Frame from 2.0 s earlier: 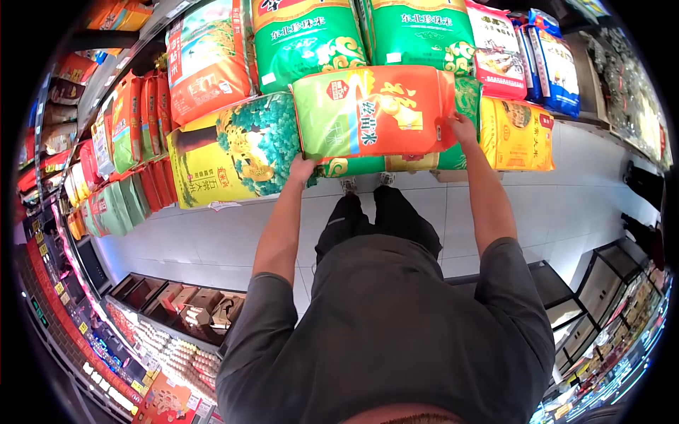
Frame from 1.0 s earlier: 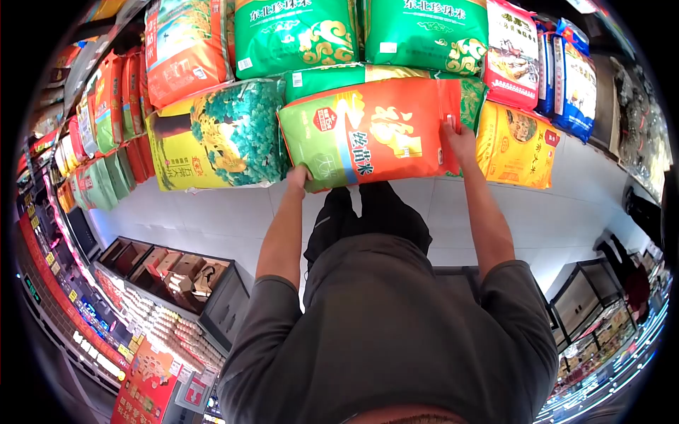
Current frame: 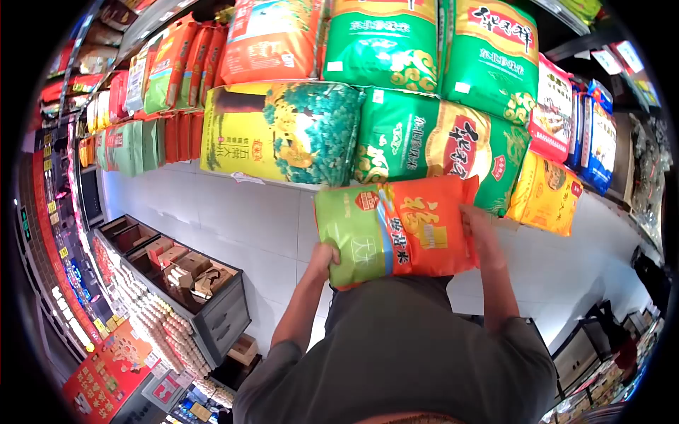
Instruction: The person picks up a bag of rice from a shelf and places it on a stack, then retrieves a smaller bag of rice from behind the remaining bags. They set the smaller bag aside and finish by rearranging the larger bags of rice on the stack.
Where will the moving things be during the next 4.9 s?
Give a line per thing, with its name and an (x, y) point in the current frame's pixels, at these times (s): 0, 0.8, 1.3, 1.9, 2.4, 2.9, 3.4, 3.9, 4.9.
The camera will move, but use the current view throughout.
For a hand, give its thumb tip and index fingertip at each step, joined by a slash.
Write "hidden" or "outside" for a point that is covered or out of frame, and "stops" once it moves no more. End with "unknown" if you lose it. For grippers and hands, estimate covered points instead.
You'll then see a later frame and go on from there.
orange and lime-green rice bag: (397, 230) (239, 259) (171, 227) (140, 217) (123, 216) (107, 197) (103, 192) (97, 187) (93, 159)
left hand: (336, 251)/(341, 247) (227, 289)/(226, 286) (179, 263)/(178, 261) (150, 250)/(149, 247) (130, 242)/(130, 239) (112, 221)/(112, 217) (106, 214)/(107, 211) (98, 204)/(99, 202) (91, 166)/(92, 164)
right hand: (461, 201)/(464, 212) (280, 255)/(284, 267) (169, 200)/(172, 208) (132, 193)/(131, 194) (115, 199)/(115, 200) (101, 182)/(101, 183) (97, 177)/(98, 178) (93, 178)/(94, 180) (91, 156)/(91, 159)

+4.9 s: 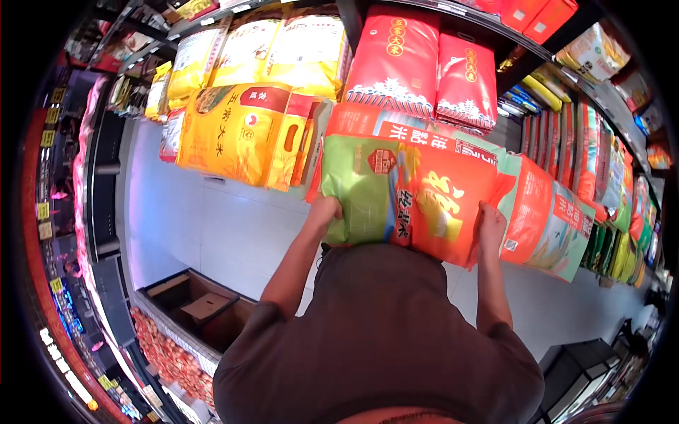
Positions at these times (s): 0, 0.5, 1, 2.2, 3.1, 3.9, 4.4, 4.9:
orange and lime-green rice bag: (412, 195) (405, 160) (404, 179) (410, 164) stops
left hand: (339, 206)/(340, 201) (330, 133)/(326, 136) (330, 138)/(334, 145) (392, 135)/(387, 112) (364, 193)/(364, 167) (129, 397)/(93, 393) (132, 412)/(108, 422) (390, 389)/(347, 406)
right hand: (484, 201)/(481, 211) (491, 161)/(485, 168) (496, 183)/(488, 196) (440, 146)/(454, 129) (449, 212)/(465, 194) unknown

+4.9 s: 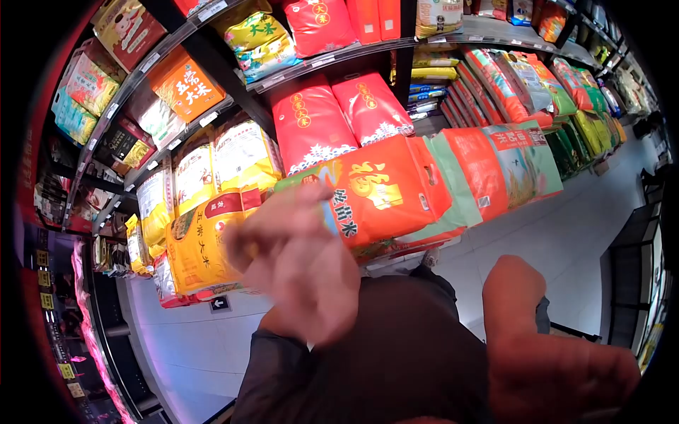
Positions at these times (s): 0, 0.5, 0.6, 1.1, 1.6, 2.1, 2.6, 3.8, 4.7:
orange and lime-green rice bag: (359, 195) (359, 195) (359, 195) (359, 195) (359, 195) (359, 195) (363, 195) (374, 191) (384, 187)
left hand: (330, 274)/(237, 210) (396, 167)/(388, 151) (398, 165)/(390, 149) (398, 165)/(390, 150) (408, 169)/(401, 153) (441, 179)/(437, 171) (428, 169)/(420, 173) (426, 166)/(431, 178) (431, 170)/(435, 183)

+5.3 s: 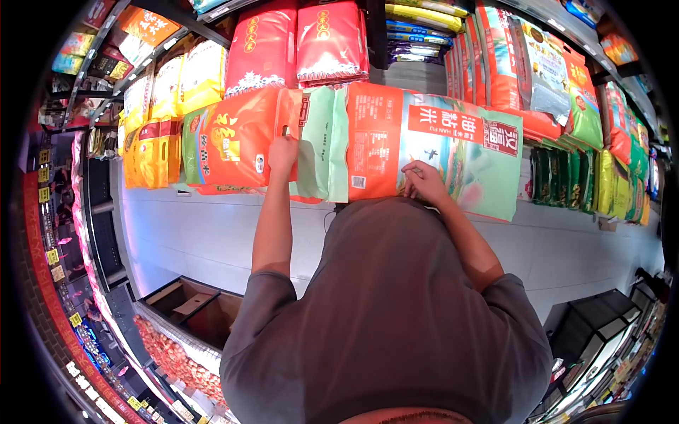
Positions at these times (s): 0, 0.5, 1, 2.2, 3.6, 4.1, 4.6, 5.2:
left hand: (290, 135)/(287, 141) (289, 124)/(283, 124) (364, 173)/(362, 148) (382, 180)/(383, 159) (497, 126)/(489, 113) (503, 110)/(492, 105) (509, 111)/(500, 106) (526, 125)/(518, 110)
right hand: (408, 169)/(403, 169) (409, 172)/(405, 171) (420, 172)/(421, 164) (470, 208)/(471, 187) (514, 262)/(512, 258) (561, 247)/(559, 248) (556, 195)/(552, 192) (577, 154)/(572, 150)

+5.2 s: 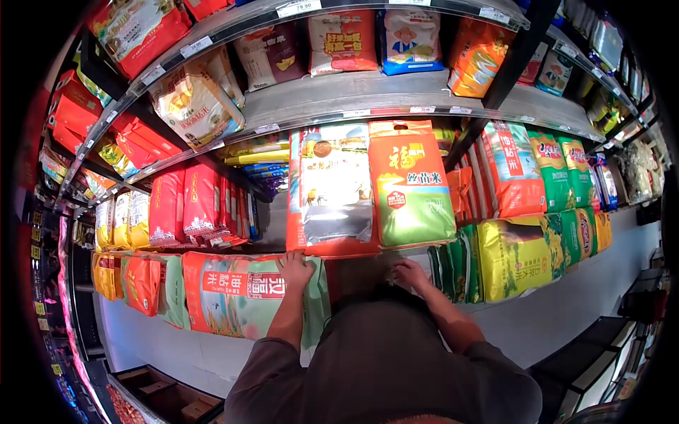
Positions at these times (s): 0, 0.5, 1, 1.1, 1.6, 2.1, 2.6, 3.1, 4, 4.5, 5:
small silver and gold rice bag: (337, 184) (336, 184) (335, 186) (335, 186) (334, 190) (329, 194) (330, 186) (328, 191) (414, 220) (506, 255) (548, 248)
left hand: (306, 262)/(299, 248) (313, 228)/(304, 219) (316, 229)/(312, 233) (318, 227)/(316, 234) (316, 232)/(311, 240) (309, 206)/(306, 207) (313, 195)/(304, 200) (306, 177)/(318, 184) (393, 197)/(401, 204) (496, 226)/(491, 234) (515, 244)/(511, 233)
right hand: (396, 264)/(393, 261) (355, 240)/(360, 223) (361, 222)/(358, 227) (362, 225)/(360, 228) (362, 241)/(358, 239) (356, 203)/(363, 196) (357, 189)/(353, 198) (353, 166)/(355, 182) (444, 221)/(434, 225) (516, 267)/(503, 266) (546, 260)/(535, 271)

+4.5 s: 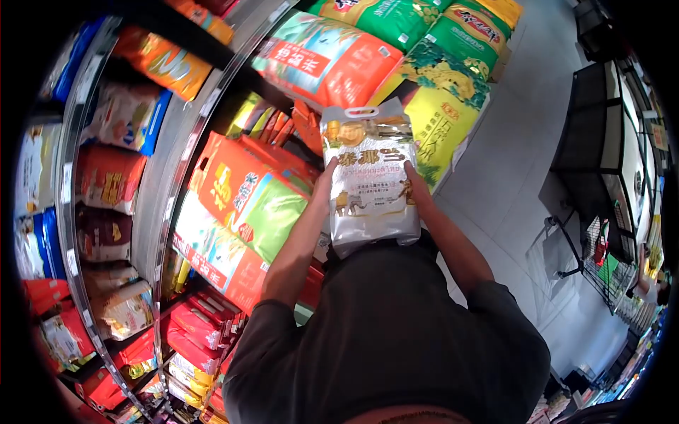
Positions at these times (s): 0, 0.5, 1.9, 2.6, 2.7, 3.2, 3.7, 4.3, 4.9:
small silver and gold rice bag: (370, 177) (430, 101) (397, 161) stops
left hand: (335, 157)/(347, 160) (384, 138)/(373, 129) (381, 338)/(376, 333) outside outside outside outside outside outside
right hand: (406, 161)/(394, 170) (444, 108)/(448, 124) (387, 272)/(384, 261) outside outside outside outside outside (232, 400)/(233, 396)

